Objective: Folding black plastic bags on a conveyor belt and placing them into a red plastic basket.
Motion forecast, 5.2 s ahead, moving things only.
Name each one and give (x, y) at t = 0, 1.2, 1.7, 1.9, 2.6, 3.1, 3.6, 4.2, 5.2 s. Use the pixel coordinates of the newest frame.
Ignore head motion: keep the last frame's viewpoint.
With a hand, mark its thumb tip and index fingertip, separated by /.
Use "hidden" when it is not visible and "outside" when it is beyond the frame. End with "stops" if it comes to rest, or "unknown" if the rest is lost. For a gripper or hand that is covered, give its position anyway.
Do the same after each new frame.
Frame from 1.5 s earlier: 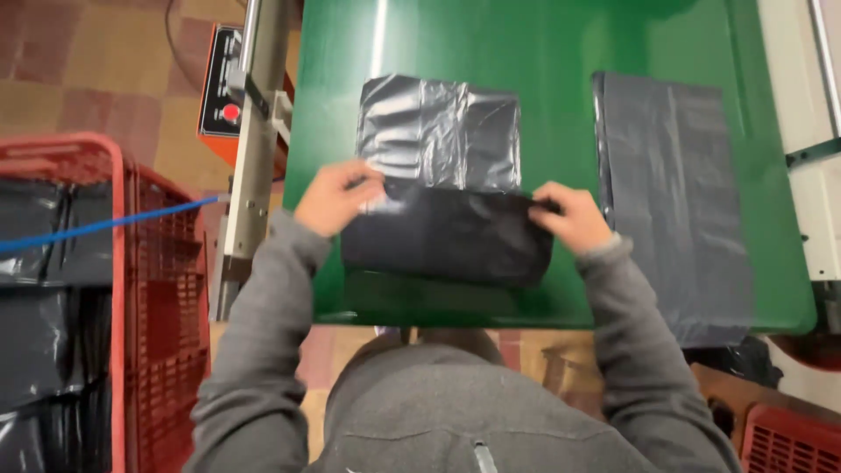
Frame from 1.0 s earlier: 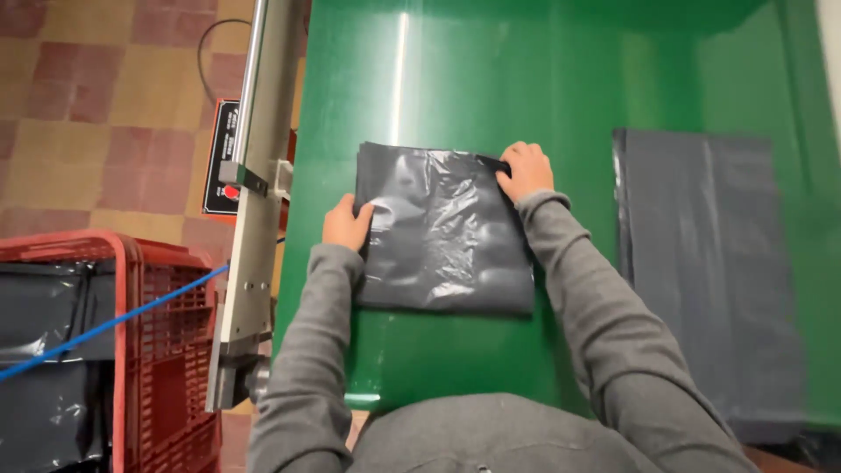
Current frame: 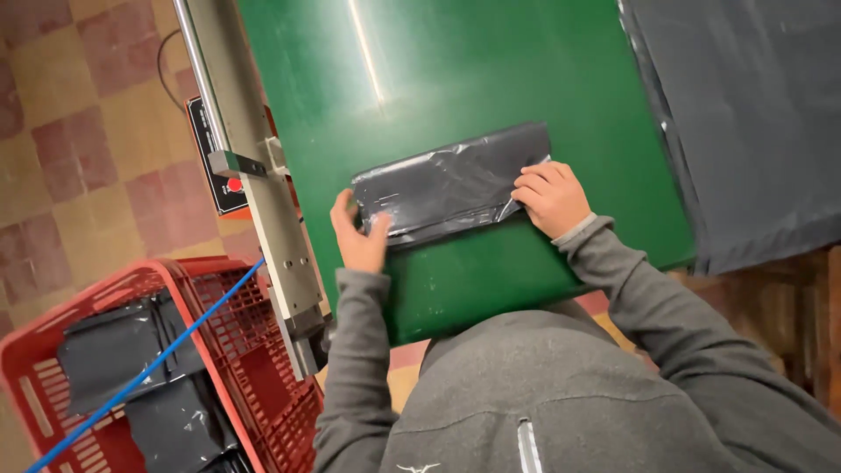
glossy black plastic bag bundle: (453, 184) (488, 201) (439, 213) stops
matte black plastic bag bundle: (749, 125) (749, 125) (736, 91) (779, 100) (672, 92) (708, 97) (742, 124) (718, 173) (493, 223)
left hand: (386, 216)/(358, 191) (533, 219)/(516, 183) (670, 279)/(707, 261) (688, 246)/(699, 226) (549, 40)/(531, 35) (533, 97)/(604, 85) (618, 184)/(600, 149) (674, 157)/(661, 176) (477, 204)/(458, 191)
right hand: (523, 198)/(518, 193) (592, 295)/(573, 291) (710, 278)/(711, 261) outside outside (778, 34)/(777, 20) (768, 164)/(760, 150) (673, 232)/(655, 216) (543, 213)/(543, 186)

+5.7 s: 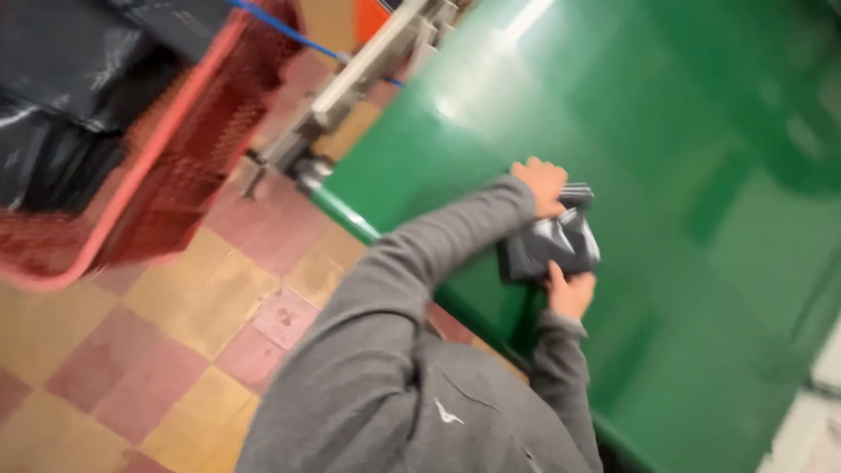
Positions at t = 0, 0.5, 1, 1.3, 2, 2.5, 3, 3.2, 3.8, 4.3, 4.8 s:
glossy black plastic bag bundle: (544, 242) (387, 251) (78, 180) (10, 211) hidden hidden hidden hidden hidden hidden hidden
matte black plastic bag bundle: (549, 236) (405, 245) outside outside (147, 214) stops
glossy black plastic bag bundle: hidden hidden hidden hidden hidden (739, 375) (739, 375) (739, 375) (655, 408) (690, 468) (666, 368)
left hand: (559, 215)/(555, 189) (398, 235)/(396, 213) outside outside (52, 186)/(22, 148) (296, 297)/(285, 296) (448, 333)/(445, 325) (464, 304)/(477, 297) (431, 337)/(439, 335) (398, 329)/(413, 326) (527, 217)/(532, 203)
right hand: (551, 261)/(572, 259) (414, 247)/(437, 217) (117, 164)/(107, 141) (71, 181)/(61, 167) (92, 249)/(85, 242) (371, 318)/(368, 308) (438, 354)/(438, 343) (451, 357)/(450, 346) (483, 369)/(463, 349) (488, 398)/(496, 386) (660, 374)/(602, 325)

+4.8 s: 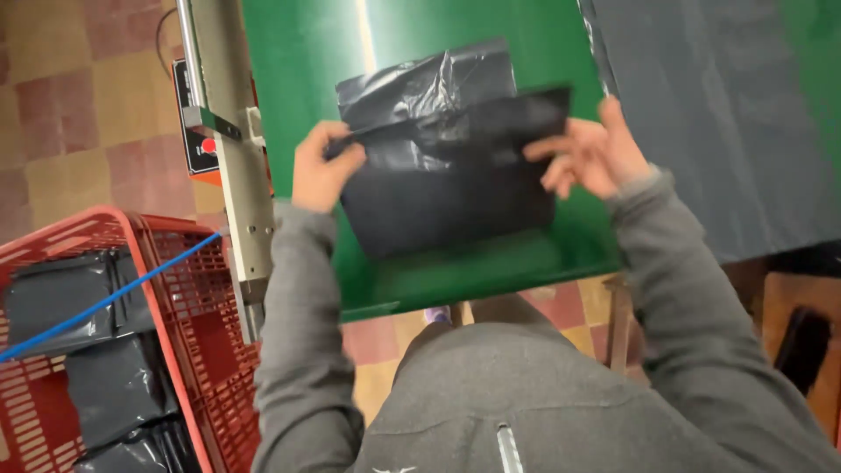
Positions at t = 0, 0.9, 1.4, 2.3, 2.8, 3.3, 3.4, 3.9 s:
glossy black plastic bag bundle: (447, 158) (433, 142) (437, 162) (434, 209) (455, 220) (492, 230) (492, 223) (428, 257)
left hand: (361, 157)/(352, 145) (433, 165)/(429, 155) (376, 146)/(420, 150) (378, 204)/(348, 181) (439, 264)/(405, 215) (445, 216)/(456, 230) (450, 209)/(446, 216) (602, 313)/(639, 269)
right hand: (612, 99)/(541, 126) (465, 96)/(462, 75) (468, 103)/(467, 70) (490, 233)/(487, 221) (471, 212)/(487, 165) (493, 277)/(487, 272) (514, 250)/(505, 243) (641, 330)/(635, 312)

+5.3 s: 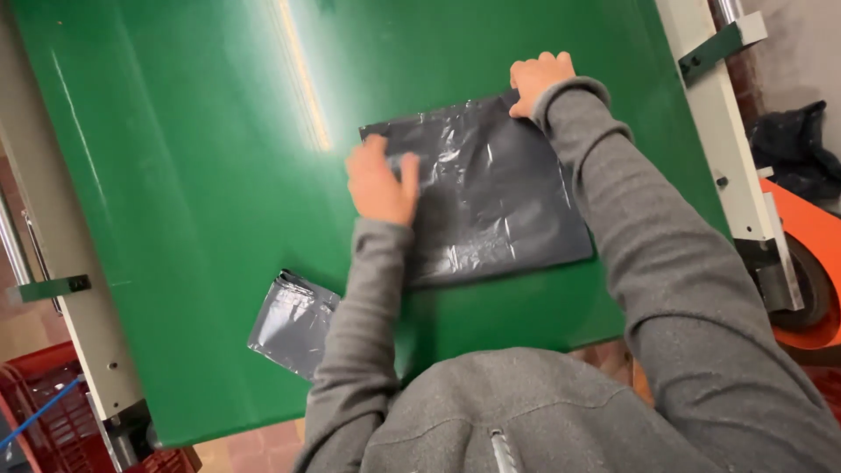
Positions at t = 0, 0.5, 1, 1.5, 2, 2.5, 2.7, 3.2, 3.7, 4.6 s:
glossy black plastic bag bundle: (294, 326) (294, 326) (294, 326) (294, 326) (294, 326) (326, 361) (341, 360) outside outside hidden
matte black plastic bag bundle: (480, 193) (481, 235) (494, 243) (533, 259) (497, 306) (324, 353) (336, 357) outside outside outside
left hand: (419, 165)/(389, 145) (348, 221)/(406, 205) (446, 305)/(444, 296) (502, 250)/(503, 255) (464, 339)/(446, 325) (293, 356)/(270, 346) (303, 368)/(288, 353) outside outside outside
right hand: (513, 114)/(515, 89) (549, 245)/(541, 238) (512, 313)/(497, 285) (565, 288)/(557, 280) (516, 314)/(520, 283) (343, 368)/(342, 346) (355, 370)/(359, 347) outside outside (412, 469)/(406, 467)

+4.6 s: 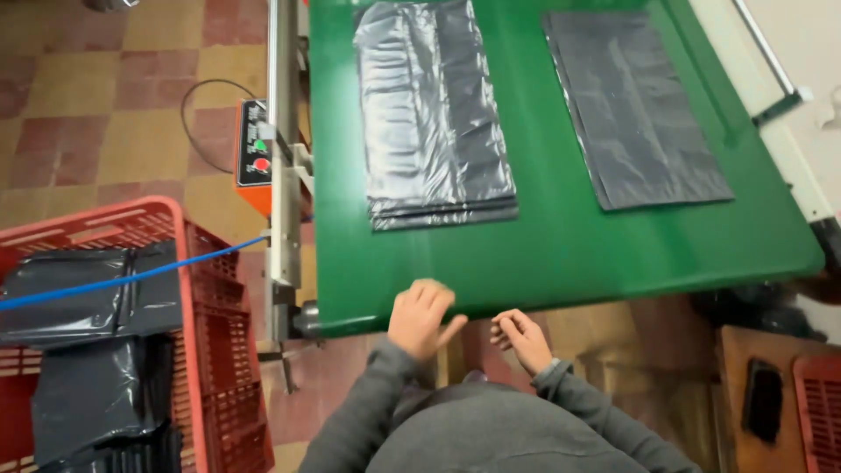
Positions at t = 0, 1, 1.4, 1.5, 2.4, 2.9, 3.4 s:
glossy black plastic bag bundle: (434, 116) (441, 187) (473, 180) (471, 182) (472, 198) stops
left hand: (461, 321)/(449, 297) (411, 316)/(413, 298) (405, 280)/(401, 267) (405, 225)/(398, 213) (409, 163)/(396, 146) (482, 194)/(475, 182) (291, 195)/(251, 194)
right hand: (502, 320)/(494, 323) (502, 278)/(496, 259) (566, 275)/(548, 265) (559, 222)/(552, 212) (506, 140)/(506, 119) (502, 145)/(500, 130) (514, 143)/(509, 129)

